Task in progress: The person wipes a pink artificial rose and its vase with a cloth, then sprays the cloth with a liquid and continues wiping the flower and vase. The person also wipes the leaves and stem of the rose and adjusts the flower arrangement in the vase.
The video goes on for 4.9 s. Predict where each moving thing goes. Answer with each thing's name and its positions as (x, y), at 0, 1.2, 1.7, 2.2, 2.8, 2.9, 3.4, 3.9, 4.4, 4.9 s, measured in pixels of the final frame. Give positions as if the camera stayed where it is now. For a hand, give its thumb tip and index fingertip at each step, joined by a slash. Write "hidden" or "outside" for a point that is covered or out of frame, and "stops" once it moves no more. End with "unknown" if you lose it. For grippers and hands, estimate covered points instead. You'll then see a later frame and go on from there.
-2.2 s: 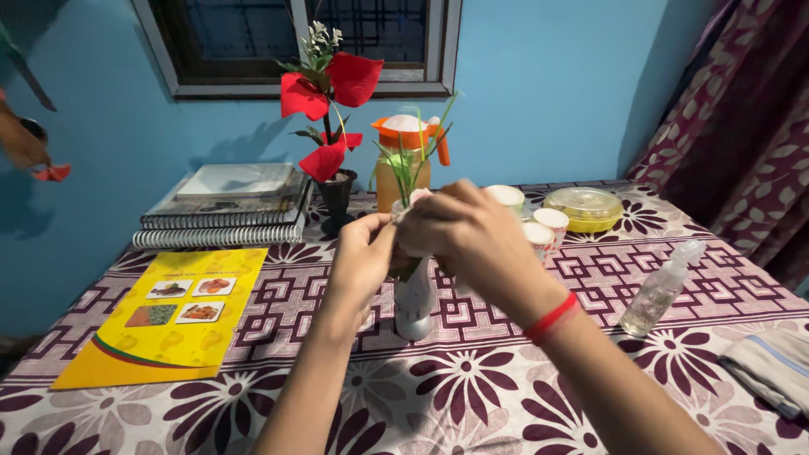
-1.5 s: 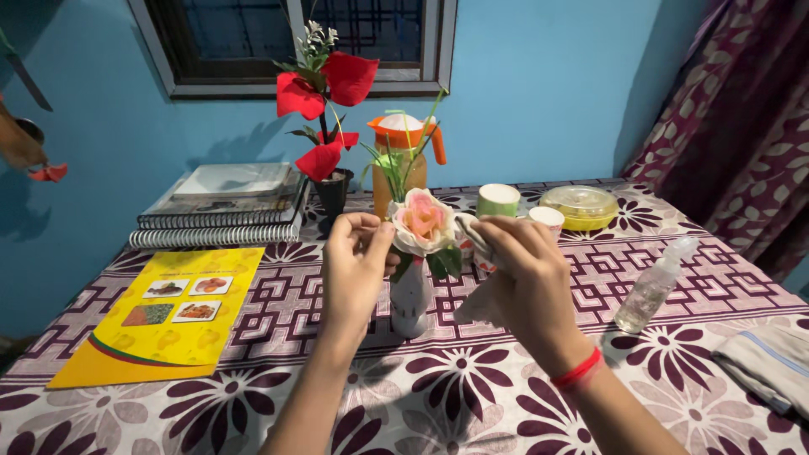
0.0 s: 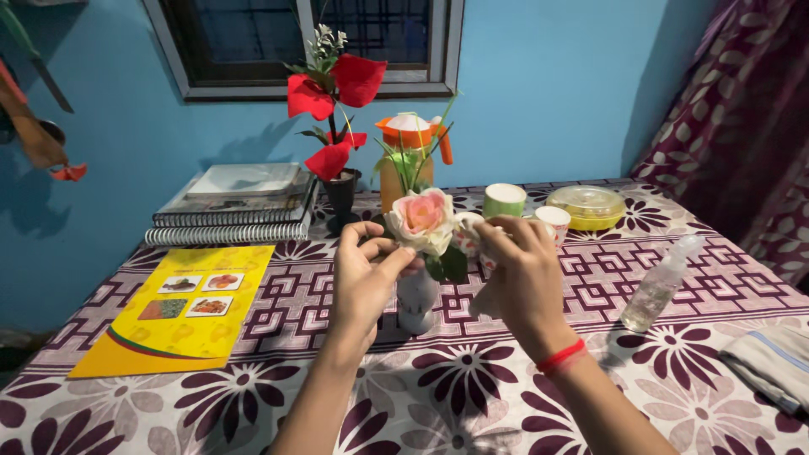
beige wiping cloth: (483, 281) (468, 295) (491, 289) (490, 295) (525, 332) (555, 294) stops
left hand: (407, 249)/(385, 229) (403, 219)/(406, 215) (395, 219)/(403, 218) (395, 222)/(401, 220) (401, 272)/(387, 236) (417, 282)/(398, 237) (373, 239)/(393, 233) (424, 260)/(416, 242) (416, 273)/(405, 249) (456, 272)/(463, 279)
right hand: (490, 257)/(473, 217) (468, 280)/(433, 245) (490, 277)/(477, 224) (488, 266)/(477, 226) (517, 306)/(509, 261) (494, 305)/(497, 264) (478, 293)/(473, 260) (492, 239)/(476, 238) (471, 233)/(467, 240) (486, 248)/(472, 249)

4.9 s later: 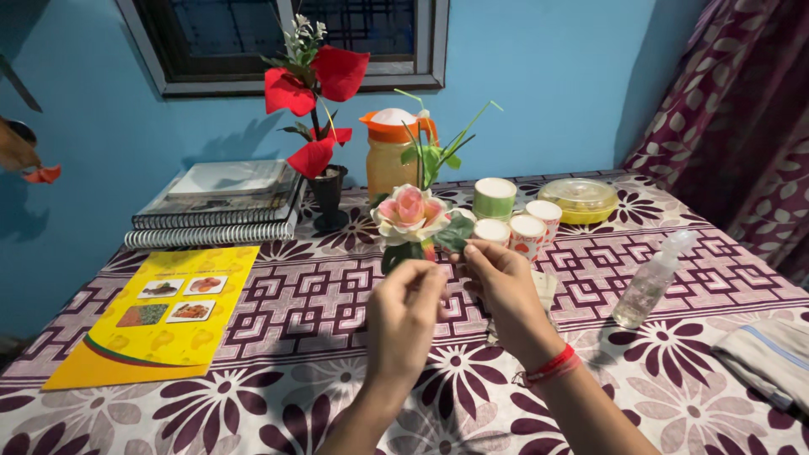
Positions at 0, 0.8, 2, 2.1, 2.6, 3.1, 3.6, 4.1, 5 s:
left hand: (439, 275)/(447, 281) (442, 250)/(443, 258) (444, 253)/(448, 262) (442, 253)/(446, 262) (442, 253)/(447, 261) (444, 253)/(449, 263) (441, 256)/(444, 264) (439, 261)/(436, 265) (437, 255)/(447, 260)
right hand: (472, 247)/(457, 248) (471, 258)/(475, 241) (463, 261)/(474, 250) (463, 259)/(476, 249) (457, 262)/(480, 256) (450, 259)/(473, 252) (460, 256)/(475, 253) (502, 278)/(499, 268) (450, 254)/(473, 224)

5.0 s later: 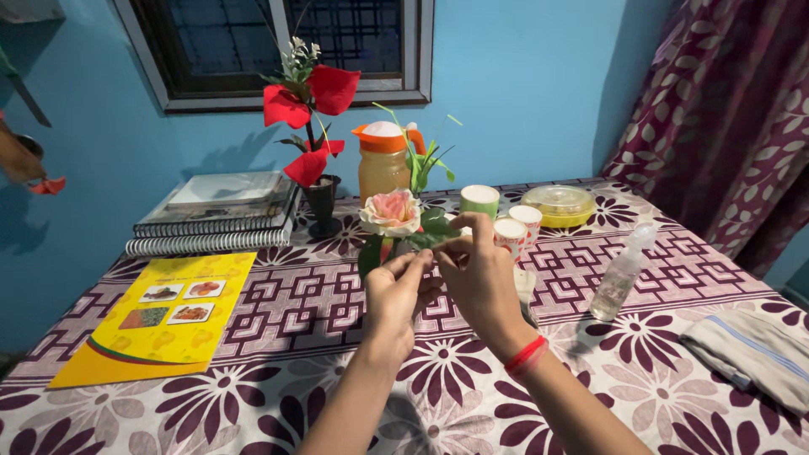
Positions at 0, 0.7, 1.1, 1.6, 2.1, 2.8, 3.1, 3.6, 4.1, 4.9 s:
beige wiping cloth: (523, 291) (523, 291) (523, 291) (523, 291) (523, 291) (523, 291) (523, 291) (523, 291) (498, 296) (471, 292)
left hand: (425, 253)/(435, 257) (425, 260)/(432, 265) (424, 260)/(430, 266) (423, 260)/(430, 263) (417, 261)/(426, 263) (414, 262)/(423, 266) (421, 264)/(432, 267) (419, 259)/(421, 267) (363, 239)/(348, 226) (418, 274)/(398, 261)
right hand: (437, 250)/(457, 222) (433, 258)/(454, 240) (439, 257)/(463, 245) (434, 258)/(462, 243) (427, 259)/(457, 249) (426, 257)/(459, 249) (430, 259)/(448, 247) (492, 259)/(495, 258) (498, 298)/(505, 271) (398, 318)/(418, 277)

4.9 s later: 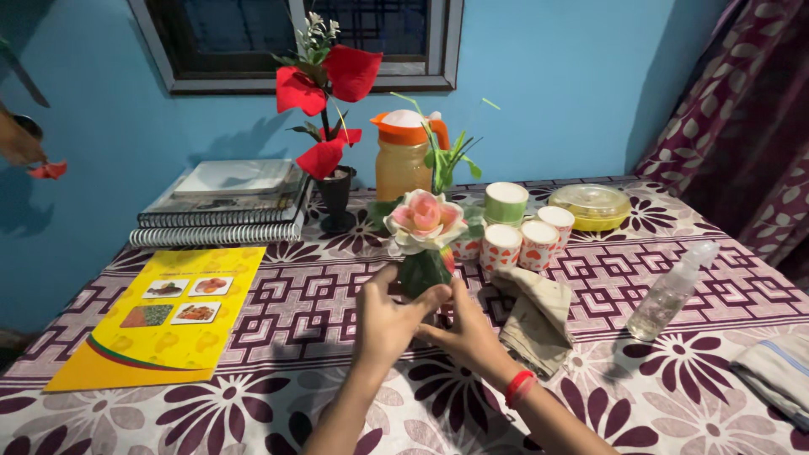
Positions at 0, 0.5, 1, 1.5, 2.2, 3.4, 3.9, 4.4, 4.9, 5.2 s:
pink artificial rose with green leaves: (425, 221) (433, 217) (435, 218) (433, 221) (442, 219) (434, 223) stops
small white vase: (427, 311) (421, 305) (414, 293) (418, 304) stops
left hand: (445, 287)/(421, 270) (439, 314)/(422, 280) (444, 314)/(400, 278) (367, 231)/(345, 212) (427, 188)/(422, 184) (413, 168)/(421, 164) (418, 177)/(417, 173) (412, 178)/(410, 163) (412, 182)/(405, 159) (415, 186)/(409, 163)
right hand: (417, 329)/(441, 284) (426, 322)/(427, 293) (430, 338)/(434, 291) (482, 210)/(487, 192) (438, 172)/(437, 172) (447, 160)/(450, 149) (446, 155)/(434, 147) (487, 115)/(434, 136) (493, 114)/(438, 131) (479, 119)/(424, 154)

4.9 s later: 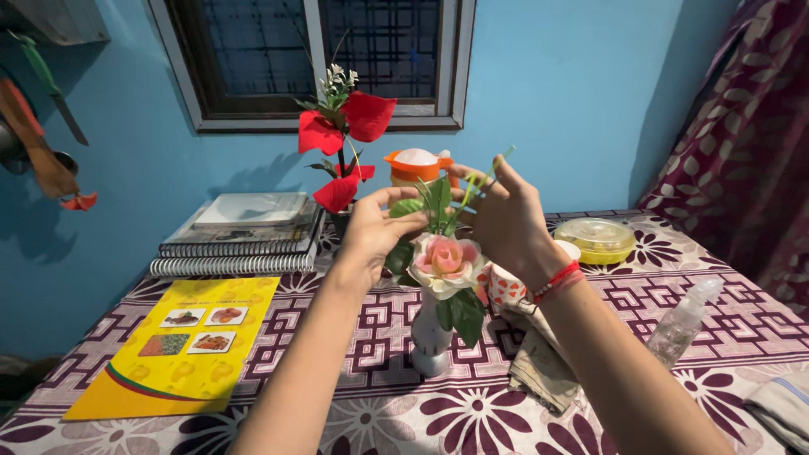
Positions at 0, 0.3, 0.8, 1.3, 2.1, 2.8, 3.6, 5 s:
left hand: (424, 218)/(417, 196) (427, 221)/(421, 199) (422, 227)/(418, 205) (422, 223)/(416, 204) (421, 229)/(414, 212) (417, 228)/(408, 203) (418, 232)/(407, 207) (409, 249)/(413, 225)
right hand: (499, 156)/(449, 171) (487, 161)/(436, 192) (464, 198)/(445, 213) (455, 221)/(444, 219) (452, 222)/(442, 211) (450, 226)/(452, 205) (444, 229)/(443, 221) (451, 229)/(447, 212)

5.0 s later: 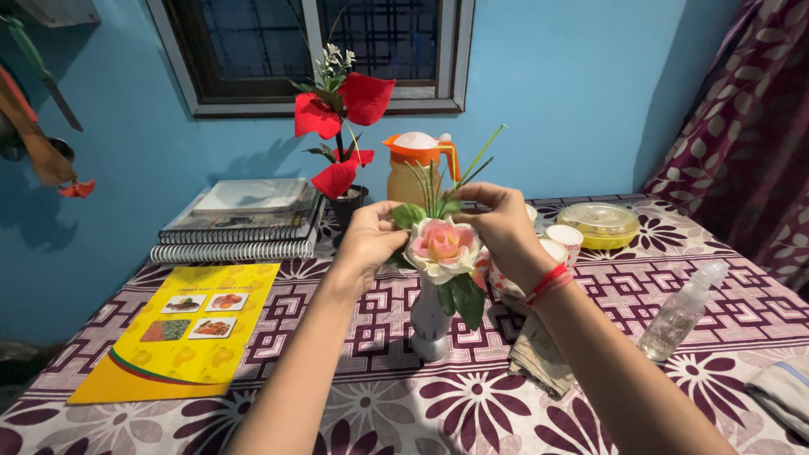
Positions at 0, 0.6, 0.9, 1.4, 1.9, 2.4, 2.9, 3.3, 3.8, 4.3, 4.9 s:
left hand: (408, 234)/(412, 210) (414, 230)/(415, 207) (411, 229)/(415, 210) (372, 210)/(391, 215) (407, 217)/(419, 220) (400, 217)/(414, 214) (401, 215)/(413, 204) (364, 227)/(380, 219) (377, 243)/(387, 241) (408, 283)/(409, 258) (403, 261)/(401, 246)
right hand: (450, 213)/(446, 196) (452, 224)/(450, 184) (445, 226)/(443, 184) (498, 208)/(495, 197) (467, 197)/(456, 196) (444, 206)/(434, 191) (473, 204)/(460, 184) (494, 212)/(482, 198) (490, 230)/(482, 226) (476, 239)/(474, 219) (498, 226)/(488, 222)

